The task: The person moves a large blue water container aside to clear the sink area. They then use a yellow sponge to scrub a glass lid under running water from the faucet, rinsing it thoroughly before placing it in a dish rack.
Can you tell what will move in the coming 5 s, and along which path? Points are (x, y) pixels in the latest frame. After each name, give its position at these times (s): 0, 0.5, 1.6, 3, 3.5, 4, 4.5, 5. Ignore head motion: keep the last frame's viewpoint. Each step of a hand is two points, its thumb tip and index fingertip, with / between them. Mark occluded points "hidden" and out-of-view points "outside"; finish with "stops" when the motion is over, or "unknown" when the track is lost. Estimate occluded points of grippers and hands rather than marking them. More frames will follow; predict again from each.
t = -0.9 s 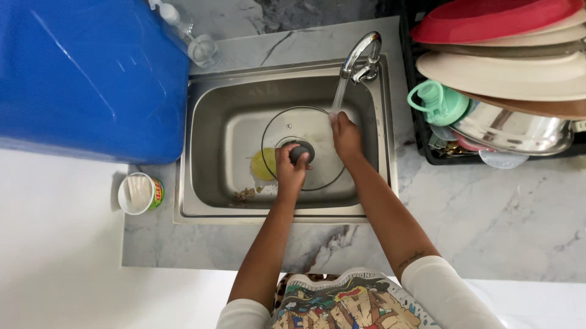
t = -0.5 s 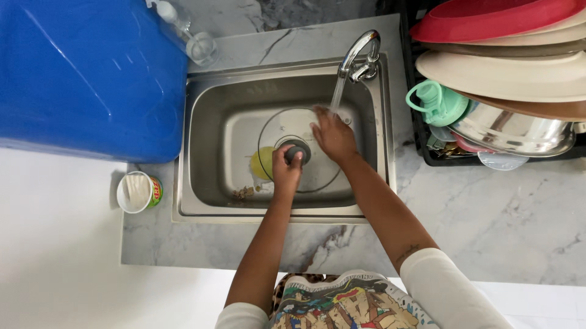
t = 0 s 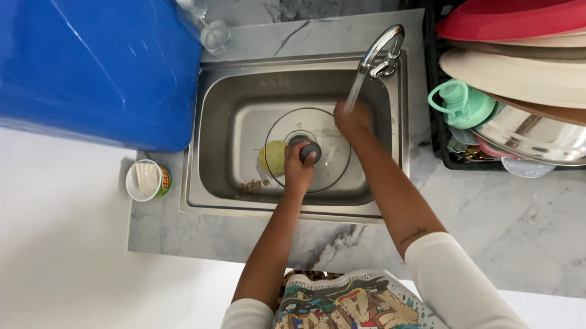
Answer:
glass pot lid with dark knob: (308, 150) (321, 146) (329, 134) (311, 125) (316, 137) (323, 134) stops
left hand: (315, 154)/(307, 146) (320, 149)/(321, 139) (325, 144)/(309, 117) (275, 127)/(276, 123) (298, 189)/(300, 163) (359, 154)/(356, 124) (364, 145)/(361, 114) (365, 140)/(362, 111)
right hand: (336, 112)/(342, 120) (350, 114)/(347, 104) (381, 136)/(361, 136) (362, 133)/(340, 145) (351, 144)/(354, 122) (363, 138)/(366, 119) stops

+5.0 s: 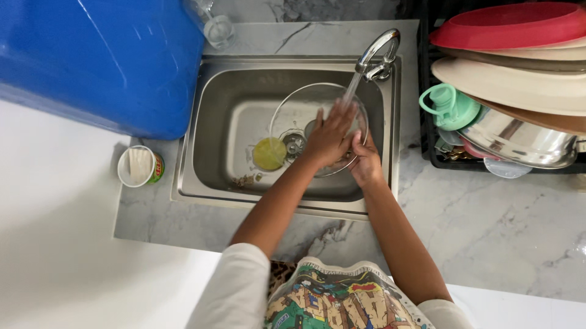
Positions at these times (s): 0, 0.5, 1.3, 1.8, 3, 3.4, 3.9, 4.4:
glass pot lid with dark knob: (319, 129) (320, 128) (301, 120) (299, 142) (329, 125) (341, 126) (334, 138) (327, 125)
left hand: (359, 139)/(357, 111) (358, 137)/(362, 107) (281, 104)/(281, 96) (268, 146)/(275, 151) (277, 177)/(275, 176) (275, 184)/(271, 192) stops
right hand: (359, 134)/(359, 120) (360, 136)/(365, 119) (336, 141)/(328, 140) (331, 151)/(324, 149) (360, 132)/(363, 127) (369, 128)/(370, 125) (352, 124)/(350, 118) (328, 106)/(336, 102)

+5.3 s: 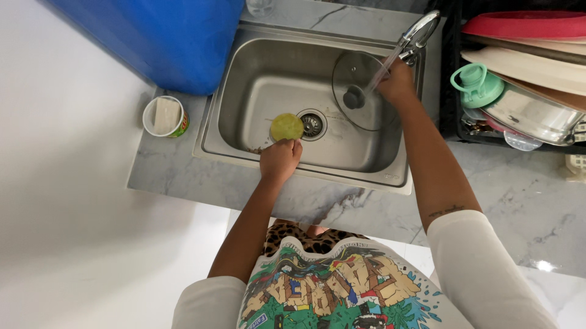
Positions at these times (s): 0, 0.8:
right hand: (375, 81)/(377, 65) (357, 69)/(368, 73)

